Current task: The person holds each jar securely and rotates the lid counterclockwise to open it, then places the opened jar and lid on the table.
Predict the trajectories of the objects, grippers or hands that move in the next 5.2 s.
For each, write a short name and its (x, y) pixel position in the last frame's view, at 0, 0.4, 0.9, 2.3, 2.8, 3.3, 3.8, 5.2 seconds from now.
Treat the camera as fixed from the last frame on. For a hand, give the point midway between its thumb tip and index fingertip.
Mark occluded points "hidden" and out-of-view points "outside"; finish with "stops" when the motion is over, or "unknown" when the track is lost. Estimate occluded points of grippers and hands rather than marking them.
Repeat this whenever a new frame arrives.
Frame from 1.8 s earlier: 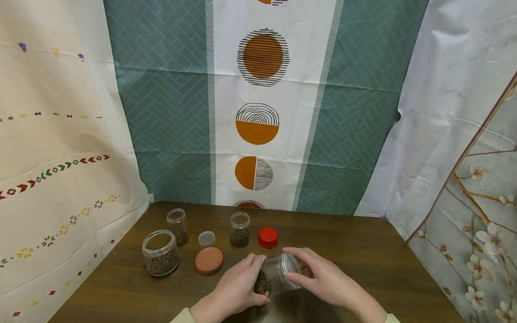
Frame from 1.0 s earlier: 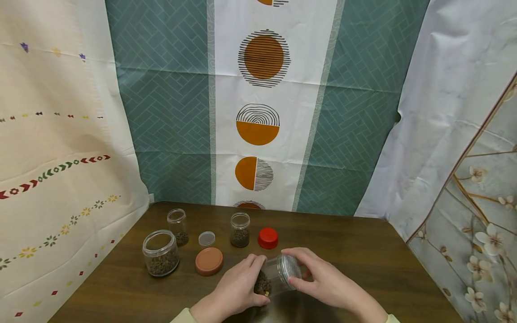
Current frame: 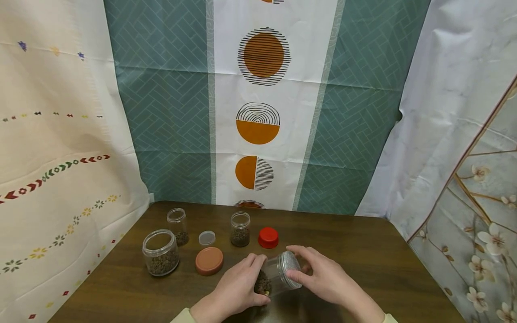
clear plastic jar with dried herbs: (272, 275) (273, 276) (273, 276) (273, 275) (269, 270) (265, 263) (259, 257) (249, 249)
silver metal lid: (291, 268) (292, 269) (293, 269) (295, 267) (298, 259) (299, 253) (299, 251) (278, 256)
left hand: (267, 282) (267, 283) (268, 282) (267, 282) (265, 276) (259, 271) (254, 266) (244, 255)
right hand: (284, 260) (285, 263) (285, 264) (286, 265) (289, 258) (289, 252) (289, 249) (271, 257)

